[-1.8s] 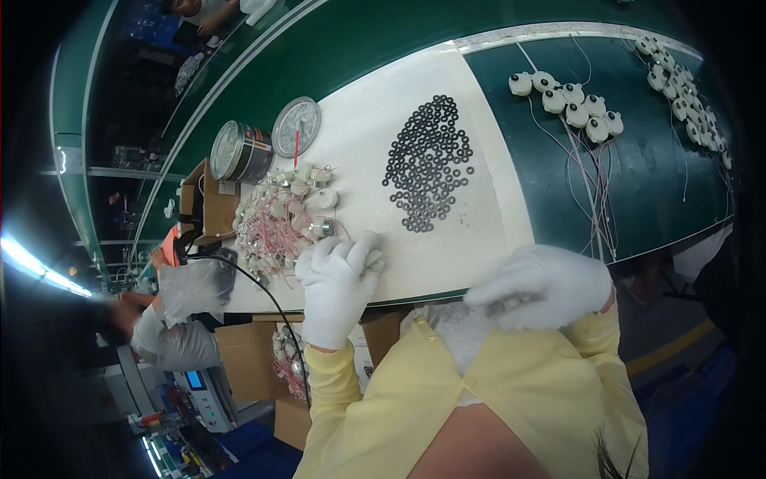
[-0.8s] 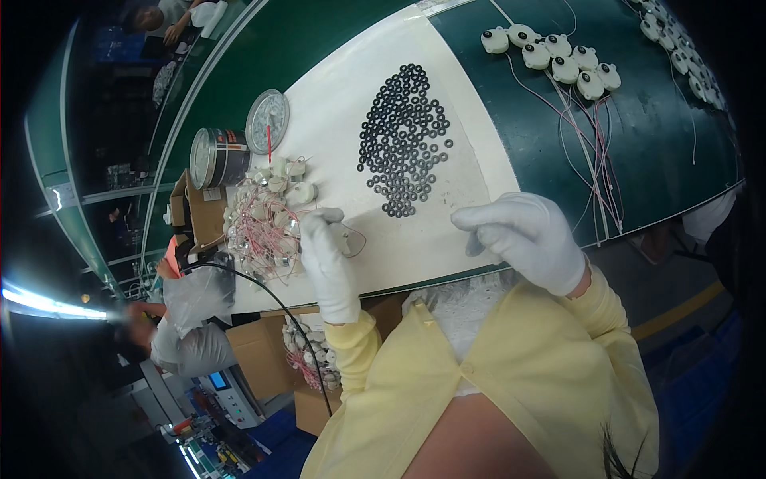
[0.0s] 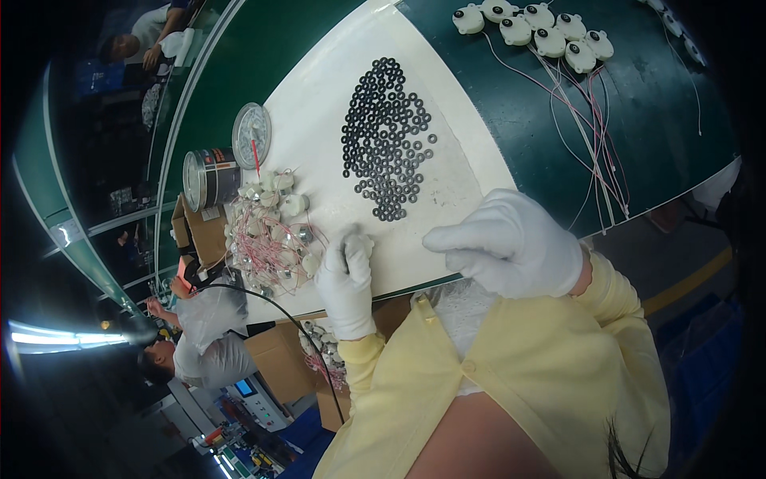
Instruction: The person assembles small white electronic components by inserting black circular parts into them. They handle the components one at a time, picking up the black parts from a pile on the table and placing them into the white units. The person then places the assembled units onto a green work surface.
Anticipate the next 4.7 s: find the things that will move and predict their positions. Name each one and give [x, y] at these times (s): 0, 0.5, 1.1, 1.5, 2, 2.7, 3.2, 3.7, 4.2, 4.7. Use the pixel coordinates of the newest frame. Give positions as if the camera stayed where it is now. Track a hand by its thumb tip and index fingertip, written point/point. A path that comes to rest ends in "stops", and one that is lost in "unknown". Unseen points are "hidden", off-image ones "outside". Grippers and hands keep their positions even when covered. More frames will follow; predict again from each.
white round component with wires: [363, 244] [341, 240] [362, 221] [366, 242] [367, 241] [386, 259] [632, 109] [605, 69] stops
small black ring washer: hidden hidden hidden [356, 240] [360, 238] [388, 248] [640, 103] [606, 62] stops
left hand: [349, 240]/[348, 228] [324, 239]/[319, 220] [356, 222]/[356, 206] [369, 235]/[357, 227] [369, 236]/[357, 229] [329, 273]/[342, 227] [455, 293]/[475, 256] [450, 283]/[471, 257] [280, 173]/[277, 180] [304, 170]/[287, 167]
right hand: [450, 265]/[439, 246] [451, 282]/[437, 263] [451, 284]/[434, 264] [451, 284]/[433, 263] [452, 284]/[433, 265] [403, 285]/[377, 223] [604, 126]/[610, 78] [623, 88]/[621, 59] [670, 112]/[661, 89] [668, 114]/[659, 89]

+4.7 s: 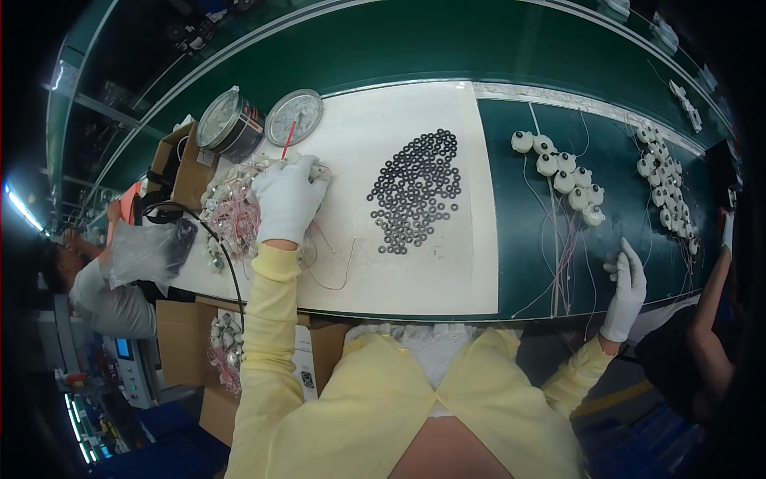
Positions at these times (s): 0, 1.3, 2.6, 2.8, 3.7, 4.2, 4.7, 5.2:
white round component with wires: [318, 175] [354, 275] [350, 239] [355, 245] [367, 251] [370, 247] [371, 259] [366, 260]
left hand: [323, 174]/[309, 163] [342, 258]/[355, 245] [338, 233]/[335, 210] [348, 244]/[356, 226] [358, 250]/[362, 239] [366, 248]/[366, 233] [366, 260]/[364, 246] [363, 258]/[357, 247]

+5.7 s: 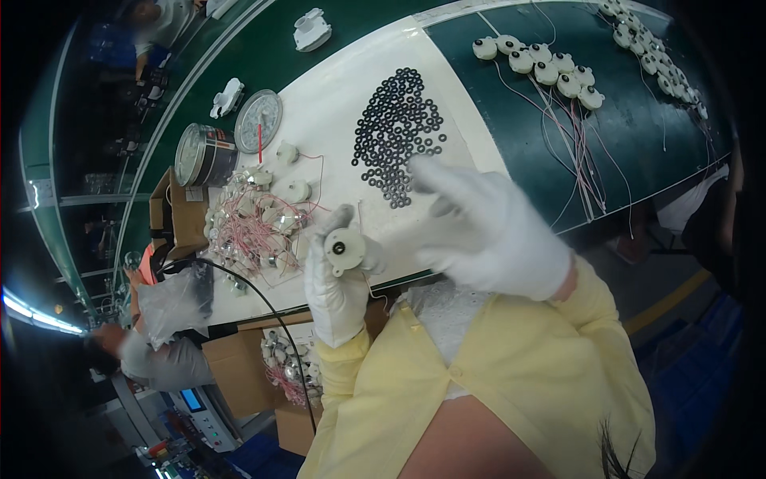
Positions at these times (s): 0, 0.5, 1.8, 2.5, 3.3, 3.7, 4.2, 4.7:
white round component with wires: [343, 250] [542, 147] [601, 88] stops
white round component with wires: [287, 153] [287, 153] [287, 153] [318, 146] [334, 157] [333, 165] [333, 168] [338, 179]
small black ring washer: [339, 248] [547, 138] hidden [601, 80] stops
small black ring washer: hidden hidden hidden [352, 164] [352, 164] [352, 164] [351, 165] [374, 180]
left hand: [302, 244]/[343, 209] [418, 241]/[426, 215] [269, 159]/[267, 154] [314, 139]/[307, 135] [328, 151]/[335, 157] [335, 153]/[331, 159] [346, 157]/[331, 164] [352, 170]/[333, 175]
right hand: [432, 248]/[420, 170] [518, 168]/[525, 121] [587, 146]/[586, 95] [479, 227]/[458, 192] [481, 229]/[460, 202] [480, 234]/[461, 208] [474, 237]/[461, 213] [475, 236]/[461, 213]

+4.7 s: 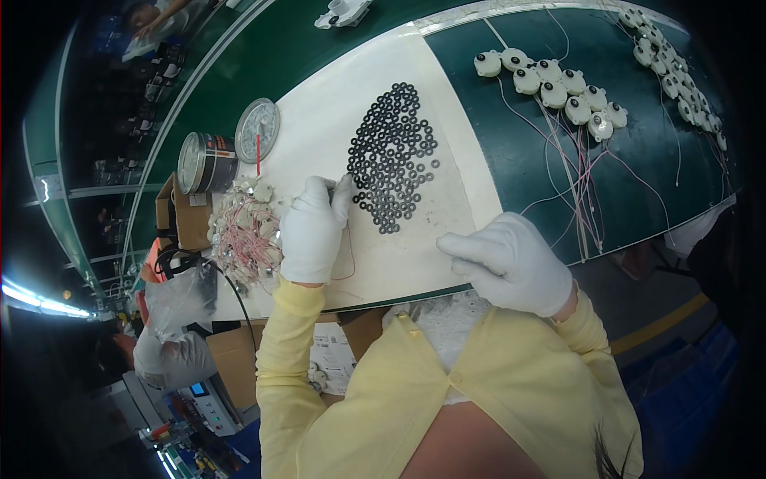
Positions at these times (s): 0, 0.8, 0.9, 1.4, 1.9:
white round component with wires: [334, 194] [407, 259] [427, 246] [623, 142] [631, 141]
small black ring washer: [364, 204] [411, 263] [431, 243] [624, 134] [632, 135]
left hand: [348, 185]/[330, 189] [363, 217]/[391, 199] [398, 222]/[412, 195] [451, 281]/[462, 246] [311, 221]/[305, 193]
right hand: [461, 267]/[448, 246] [400, 285]/[390, 221] [417, 270]/[413, 214] [617, 161]/[627, 128] [650, 163]/[652, 138]

